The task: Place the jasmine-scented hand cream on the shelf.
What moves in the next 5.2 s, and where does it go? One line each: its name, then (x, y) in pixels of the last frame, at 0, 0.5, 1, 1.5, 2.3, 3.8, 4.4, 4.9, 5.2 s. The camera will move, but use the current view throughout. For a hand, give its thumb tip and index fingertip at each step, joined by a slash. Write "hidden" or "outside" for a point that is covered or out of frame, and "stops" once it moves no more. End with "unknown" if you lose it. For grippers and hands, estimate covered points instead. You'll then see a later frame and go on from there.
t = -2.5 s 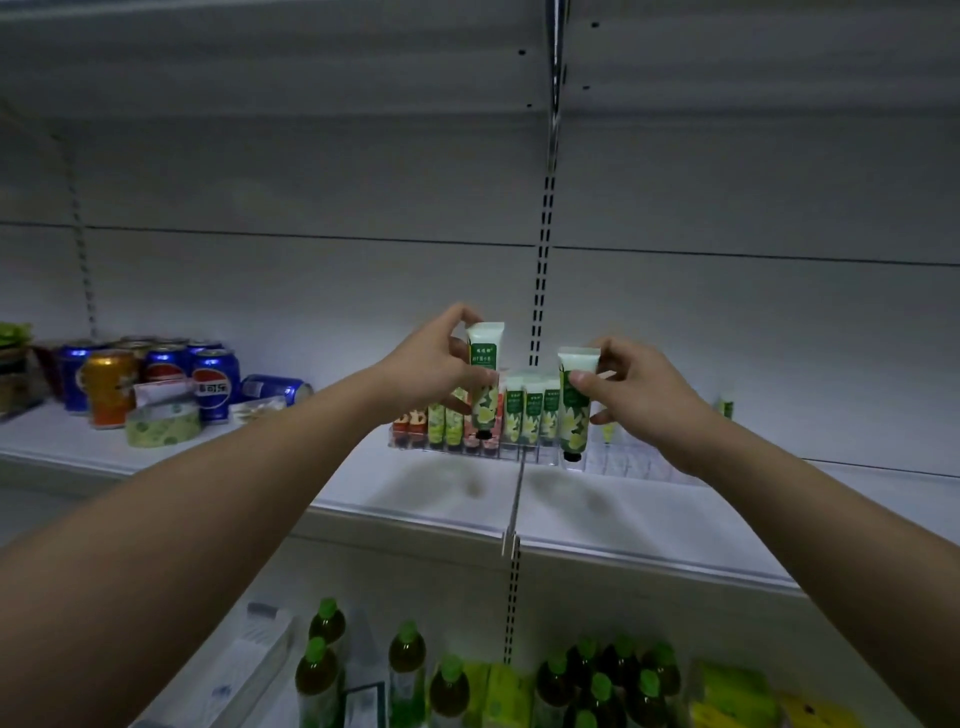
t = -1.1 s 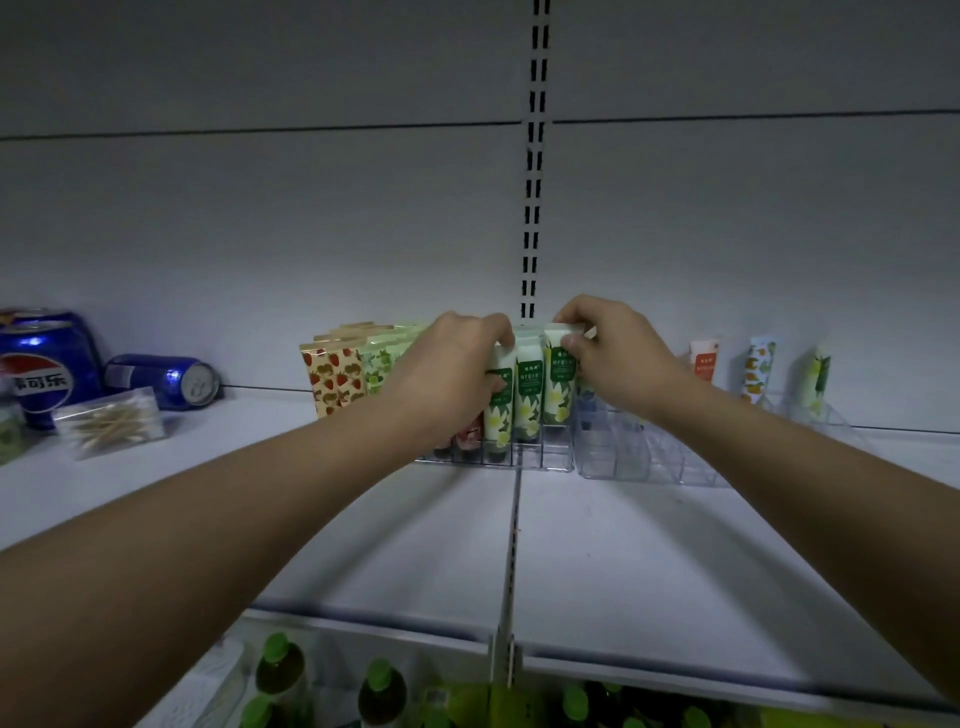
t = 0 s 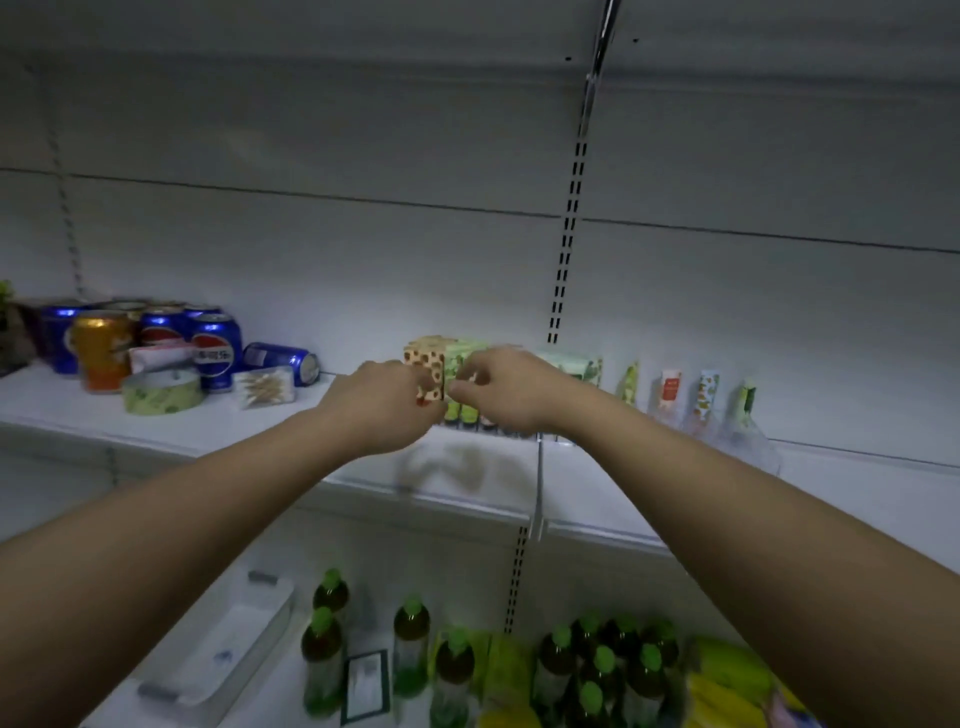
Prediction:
green jasmine hand cream tube: hidden outside outside outside outside (536, 370) (553, 378) (553, 392) (551, 396)
green jasmine hand cream tube: hidden outside outside outside outside (624, 417) (596, 381) (579, 390) (578, 391)
left hand: (449, 399)/(434, 388) (265, 686)/(253, 677) outside outside outside (544, 383)/(538, 328) (560, 384)/(555, 334) (556, 401)/(554, 350) (554, 403)/(549, 357)
right hand: (443, 379)/(453, 382) (294, 672)/(313, 674) outside outside outside (617, 401)/(622, 395) (595, 366)/(609, 341) (578, 376)/(583, 351) (576, 378)/(580, 352)

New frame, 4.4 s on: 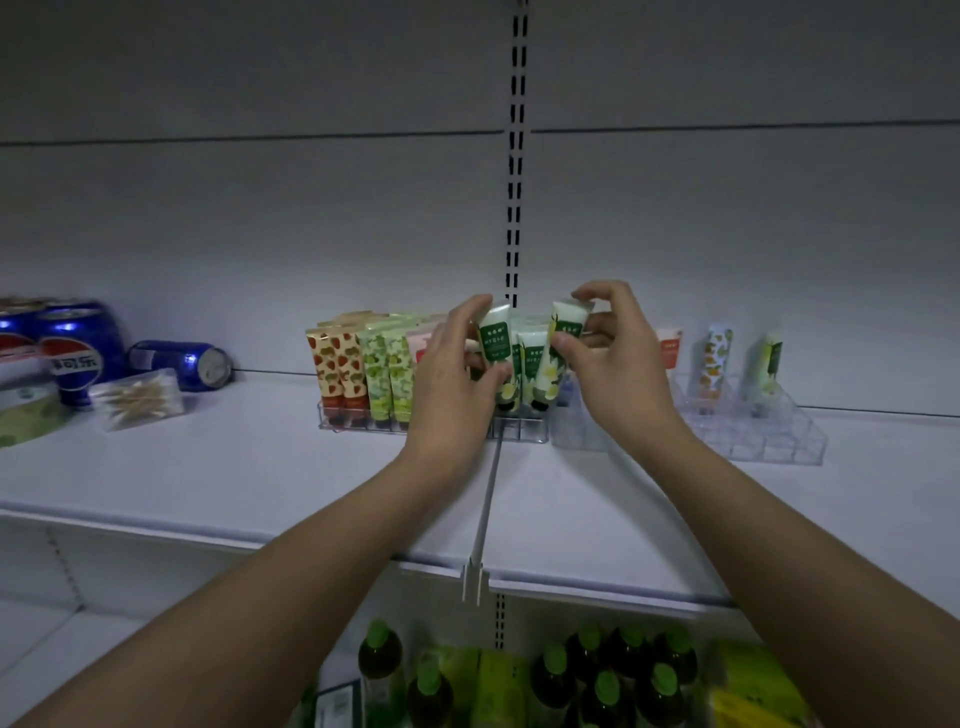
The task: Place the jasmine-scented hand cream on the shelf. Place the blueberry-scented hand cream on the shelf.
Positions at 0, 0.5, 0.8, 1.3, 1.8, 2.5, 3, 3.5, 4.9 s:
green jasmine hand cream tube: (499, 354) (507, 372) (506, 377) (503, 381) stops
green jasmine hand cream tube: (558, 353) (541, 367) (540, 367) (534, 382) stops
left hand: (509, 361)/(494, 292) (511, 383)/(502, 315) (510, 386)/(498, 324) (506, 387)/(491, 322) (472, 379)/(461, 331) outside outside outside outside
right hand: (556, 331)/(571, 295) (539, 347)/(542, 312) (536, 350)/(539, 314) (526, 364)/(531, 328) (567, 344)/(569, 335) outside outside outside outside

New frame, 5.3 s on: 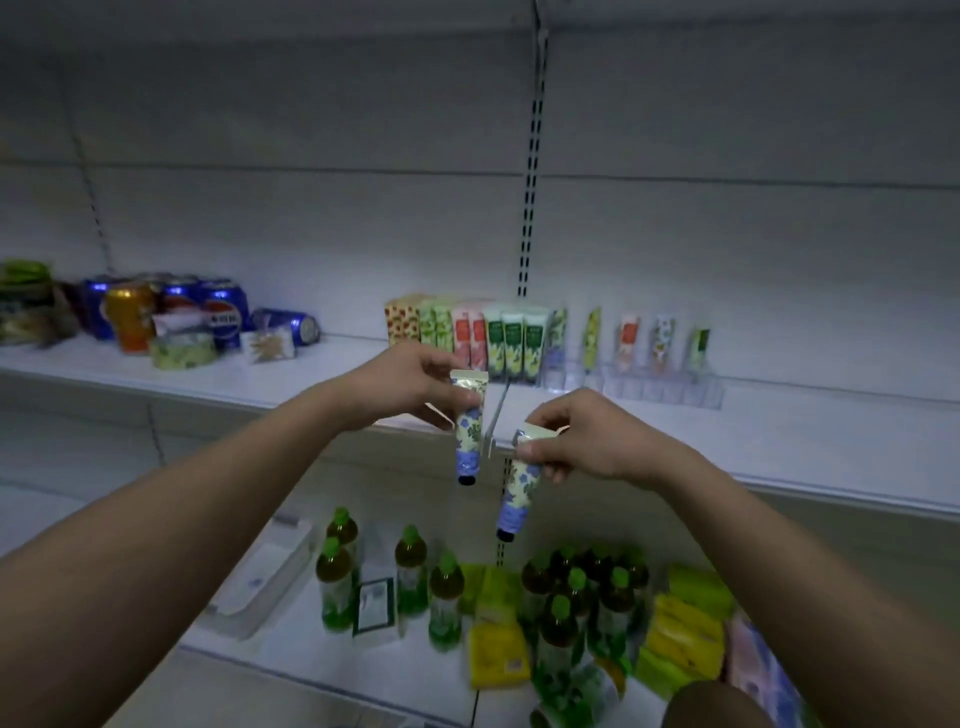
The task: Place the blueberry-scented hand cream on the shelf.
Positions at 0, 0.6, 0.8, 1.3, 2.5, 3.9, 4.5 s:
blueberry hand cream tube: (468, 426) (539, 312) (551, 305) (561, 296) (571, 310) (560, 335) (560, 335)
blueberry hand cream tube: (522, 482) (601, 337) (594, 333) (585, 305) (578, 331) stops
left hand: (477, 401)/(480, 393) (537, 270)/(540, 266) (550, 271)/(553, 269) (563, 270)/(567, 266) (571, 279)/(570, 278) (551, 315)/(549, 305) (445, 412)/(451, 411)
right hand: (520, 452)/(534, 457) (603, 301)/(604, 306) (603, 295)/(596, 292) (602, 276)/(589, 275) (546, 392)/(545, 393) (546, 399)/(548, 389) (474, 438)/(474, 458)

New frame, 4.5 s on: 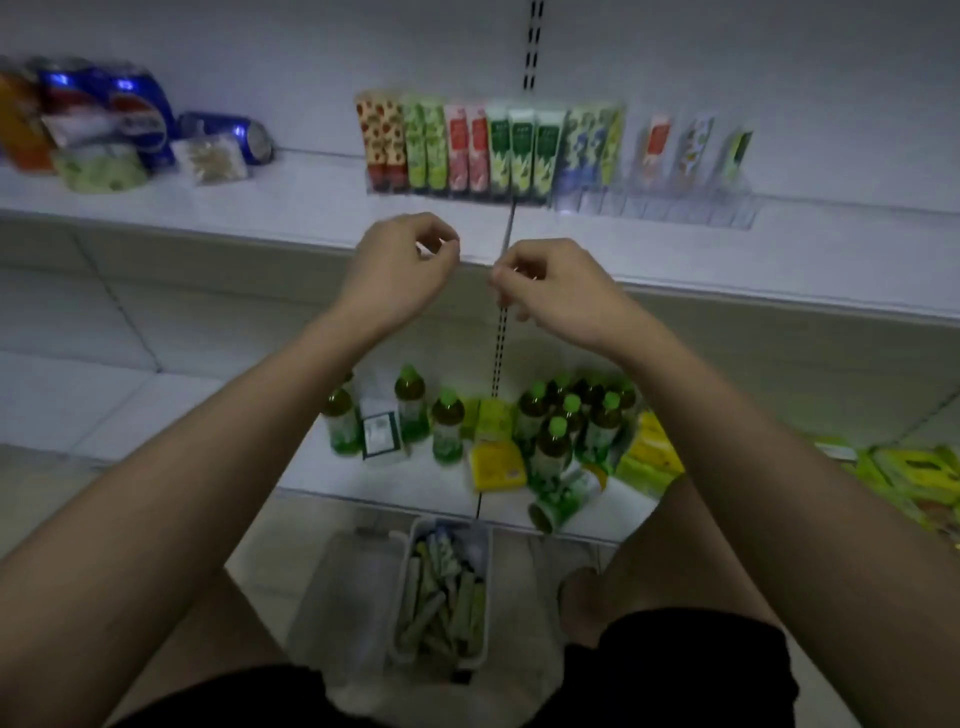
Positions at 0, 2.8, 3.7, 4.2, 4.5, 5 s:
blueberry hand cream tube: hidden (389, 558) (398, 346) (508, 88) (555, 75) (595, 102)
blueberry hand cream tube: hidden (442, 561) (452, 400) (570, 172) (643, 112) (628, 121)
left hand: (454, 238)/(459, 238) (373, 533)/(387, 534) (420, 313)/(425, 324) (503, 33)/(491, 32) (565, 21)/(558, 17) (599, 66)/(593, 63)
right hand: (492, 266)/(491, 290) (448, 578)/(452, 584) (437, 364)/(439, 367) (563, 110)/(561, 120) (640, 54)/(638, 63) (645, 71)/(628, 81)

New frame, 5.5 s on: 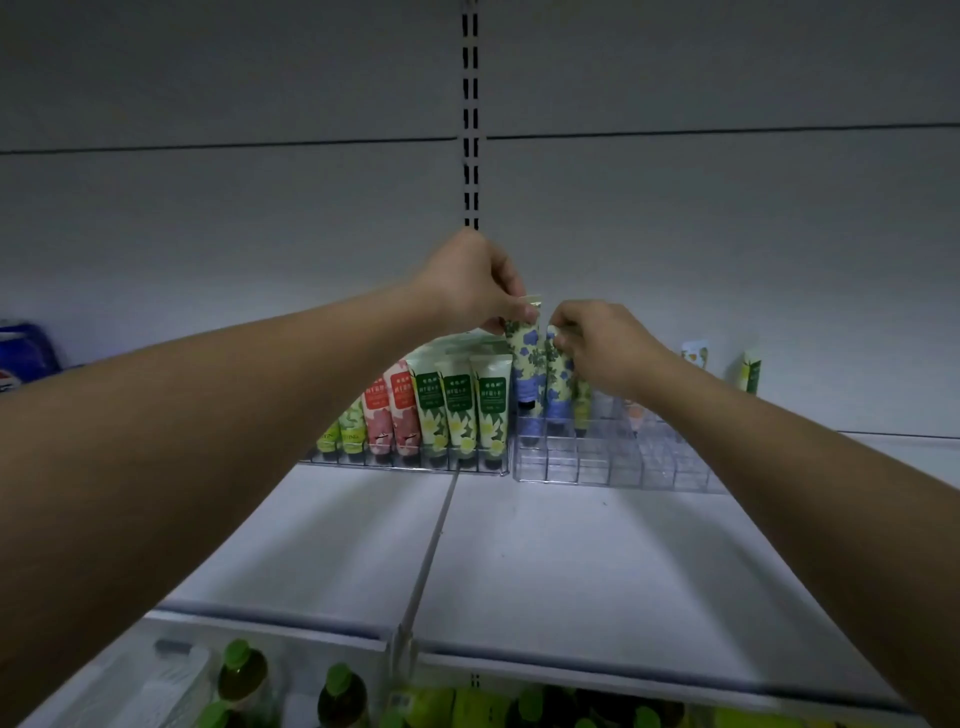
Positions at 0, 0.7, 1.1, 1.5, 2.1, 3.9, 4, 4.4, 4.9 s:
blueberry hand cream tube: (528, 357) (536, 365) (532, 379) (529, 400) stops
left hand: (533, 315)/(517, 306) (542, 319)/(539, 310) (544, 338)/(543, 325) (535, 361)/(539, 349) (542, 353)/(541, 316) outside outside outside outside
right hand: (565, 330)/(552, 335) (555, 447)/(557, 460) (521, 542)/(521, 487) (522, 542)/(521, 487) (526, 539)/(535, 485) unknown

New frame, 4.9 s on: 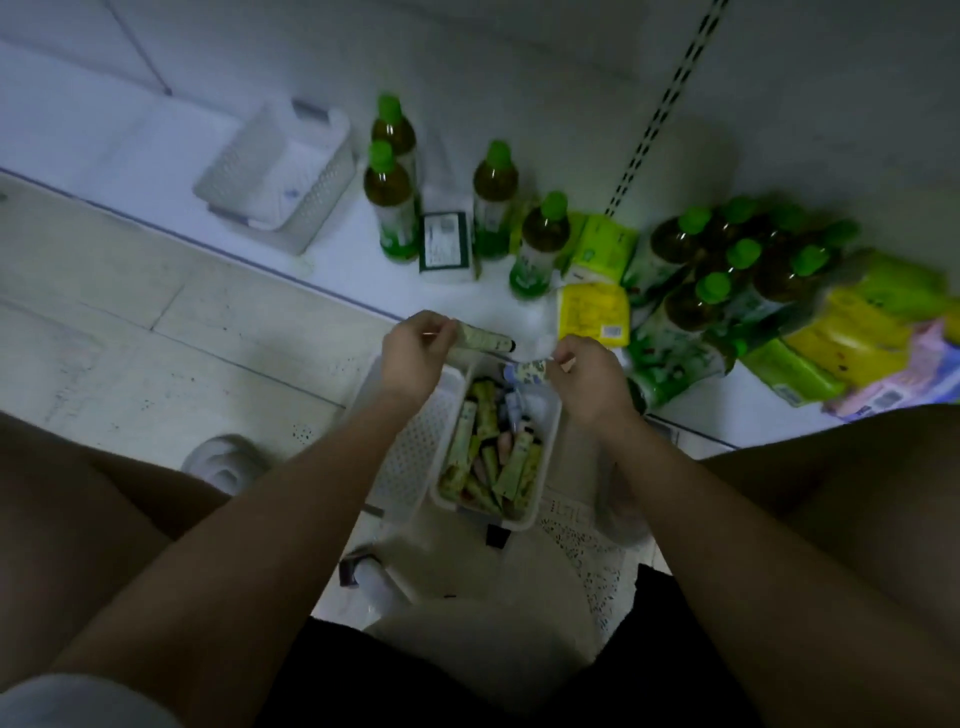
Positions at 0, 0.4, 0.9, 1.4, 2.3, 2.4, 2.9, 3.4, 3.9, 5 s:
blueberry hand cream tube: (480, 339) (460, 261) (540, 96) hidden hidden hidden outside hidden outside hidden
blueberry hand cream tube: (531, 371) (557, 294) (766, 119) hidden hidden hidden outside outside stops
left hand: (450, 322)/(454, 331) (430, 190)/(446, 192) outside unknown
right hand: (550, 360)/(556, 367) (582, 231)/(580, 249) outside unknown

